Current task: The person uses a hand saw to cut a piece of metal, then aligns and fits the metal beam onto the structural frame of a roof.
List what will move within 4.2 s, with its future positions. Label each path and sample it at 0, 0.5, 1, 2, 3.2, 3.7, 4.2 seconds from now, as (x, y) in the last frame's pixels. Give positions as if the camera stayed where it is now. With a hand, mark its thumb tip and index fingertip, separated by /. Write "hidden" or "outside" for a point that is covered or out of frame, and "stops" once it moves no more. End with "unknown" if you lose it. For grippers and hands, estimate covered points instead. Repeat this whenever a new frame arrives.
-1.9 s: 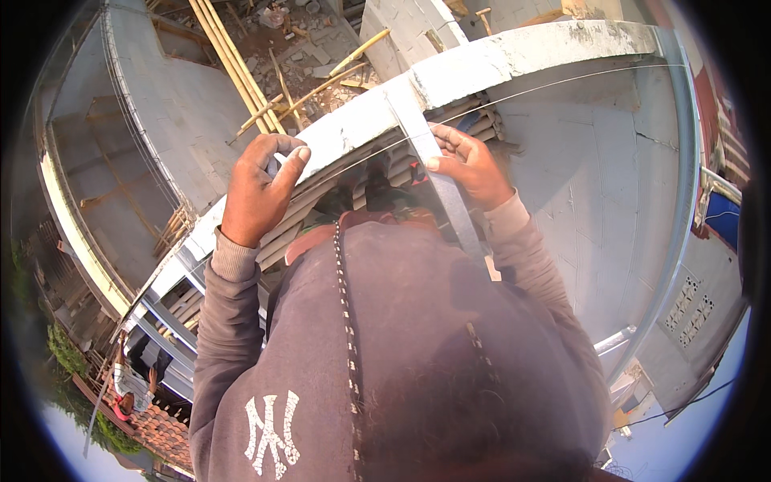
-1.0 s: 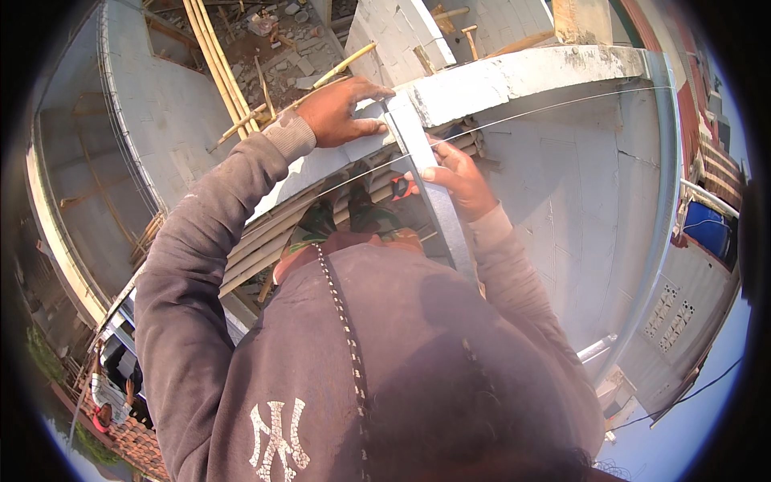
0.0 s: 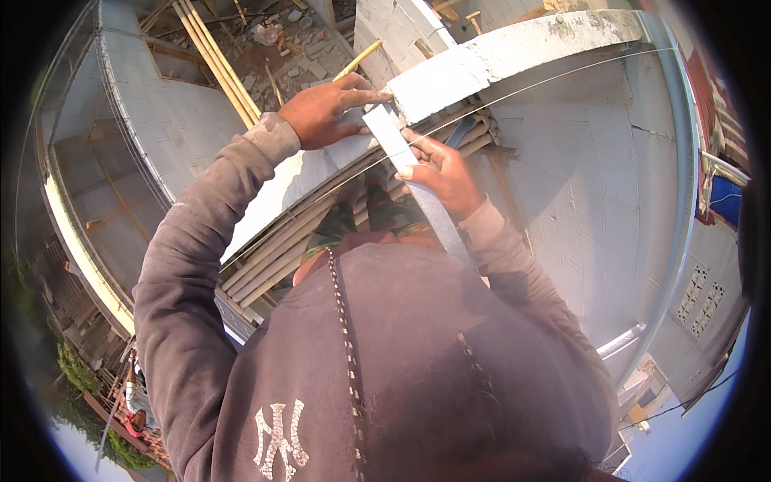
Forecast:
long silver metal beam: (428, 201) (427, 202) (430, 203) (411, 215) (498, 339) (498, 337) (497, 328)
left hand: (355, 127)/(389, 97) (356, 125)/(378, 99) (355, 121)/(374, 96) (344, 120)/(358, 92) (370, 89)/(379, 75) (423, 118)/(433, 107) (426, 125)/(435, 116)
right hand: (405, 170)/(404, 135) (405, 168)/(399, 138) (406, 168)/(396, 147) (395, 177)/(390, 141) (529, 353)/(532, 375) (514, 341)/(505, 337) (510, 325)/(497, 336)

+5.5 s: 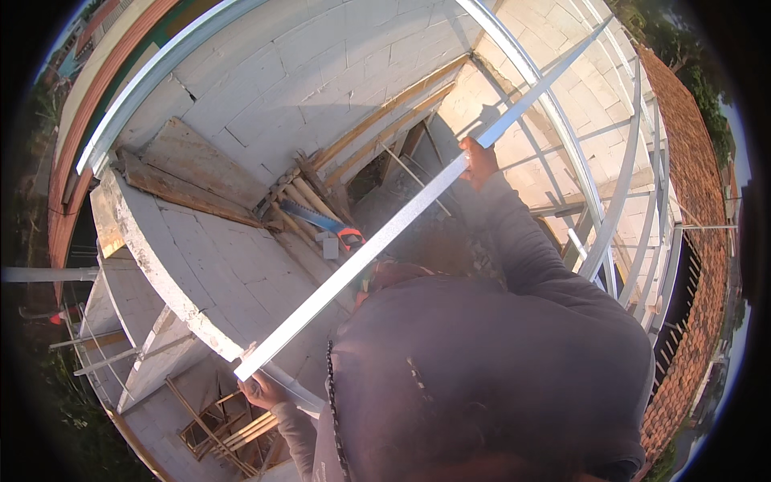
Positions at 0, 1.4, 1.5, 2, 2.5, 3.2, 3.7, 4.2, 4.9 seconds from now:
long silver metal beam: (416, 207) (352, 275) (352, 273) (354, 271) (356, 269) (358, 268) (351, 273) (348, 276) (287, 350)
left hand: (252, 364)/(251, 356) (259, 367)/(246, 361) (259, 366)/(246, 361) (258, 366)/(245, 361) (264, 363)/(245, 360) (264, 364)/(246, 360) (260, 365)/(245, 360) (258, 365)/(244, 362) (314, 409)/(322, 416)
right hand: (465, 141)/(474, 142) (486, 132)/(480, 138) (485, 132)/(480, 137) (481, 132)/(477, 135) (482, 132)/(478, 135) (482, 133)/(477, 137) (479, 131)/(473, 134) (487, 120)/(506, 126) (316, 261)/(295, 251)

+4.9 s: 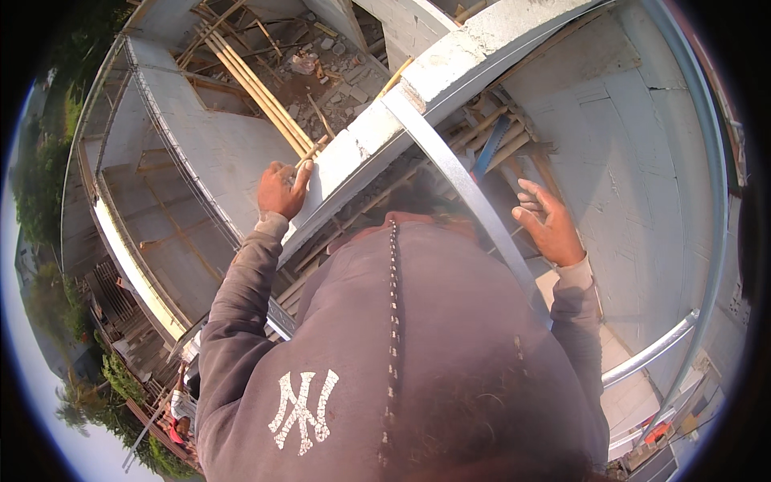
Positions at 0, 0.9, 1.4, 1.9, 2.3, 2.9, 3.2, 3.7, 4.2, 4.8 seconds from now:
small flat white shim: hidden hidden (215, 186) (235, 230) (249, 222) (254, 216) (246, 216) (247, 233) (248, 238) (250, 239)
left hand: (311, 166)/(295, 172) (326, 164)/(305, 163) (217, 185)/(211, 182) (247, 291)/(243, 288) (292, 326)/(283, 332) (299, 312)/(301, 305) (303, 311)/(305, 304) stops
right hand: (519, 211)/(524, 182) (422, 140)/(419, 131) (241, 197)/(242, 179) (238, 236)/(240, 226) (252, 224)/(251, 217) (252, 215)/(250, 202) (243, 212)/(242, 207) (243, 228)/(242, 225) (243, 233)/(242, 230) (246, 235)/(246, 232)

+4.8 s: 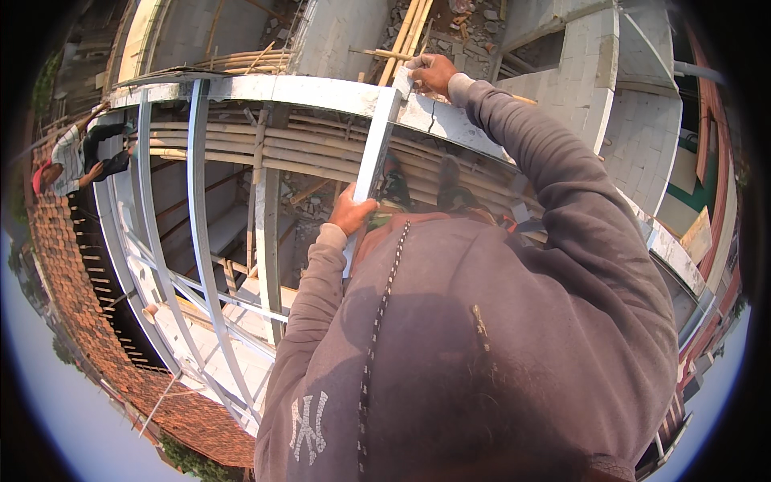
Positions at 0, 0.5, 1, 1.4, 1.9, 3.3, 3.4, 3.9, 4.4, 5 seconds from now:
small flat white shim: (404, 80) (401, 88) (402, 93) (402, 94) (401, 95) (399, 96) (399, 96) (398, 100) (396, 88) (533, 155)
right hand: (409, 74)/(406, 70) (405, 86)/(404, 84) (404, 90)/(404, 87) (403, 90)/(405, 88) (403, 90)/(406, 89) (403, 90)/(413, 92) (402, 90)/(412, 91) (401, 97)/(407, 95) (401, 79)/(411, 81) (591, 58)/(582, 56)

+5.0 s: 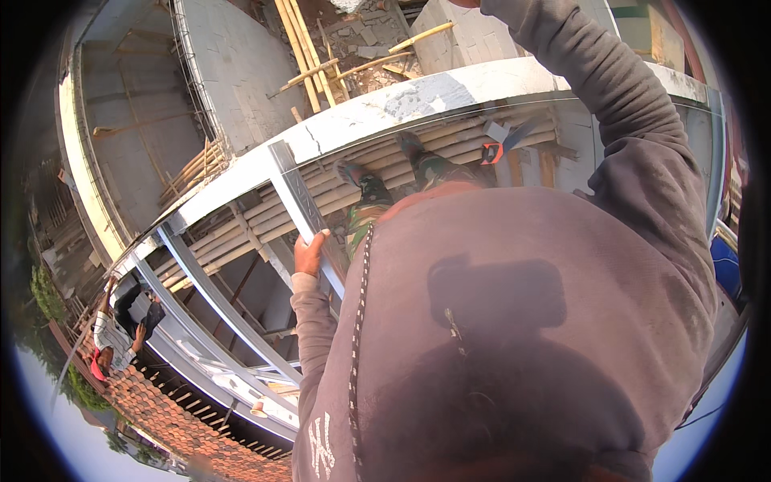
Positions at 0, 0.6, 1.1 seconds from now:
small flat white shim: (418, 97) (630, 107) (545, 193)
left hand: (325, 231)/(322, 229) (309, 159)/(271, 155) (448, 167)/(447, 159)
right hand: outside (655, 129)/(644, 111) (554, 208)/(556, 194)

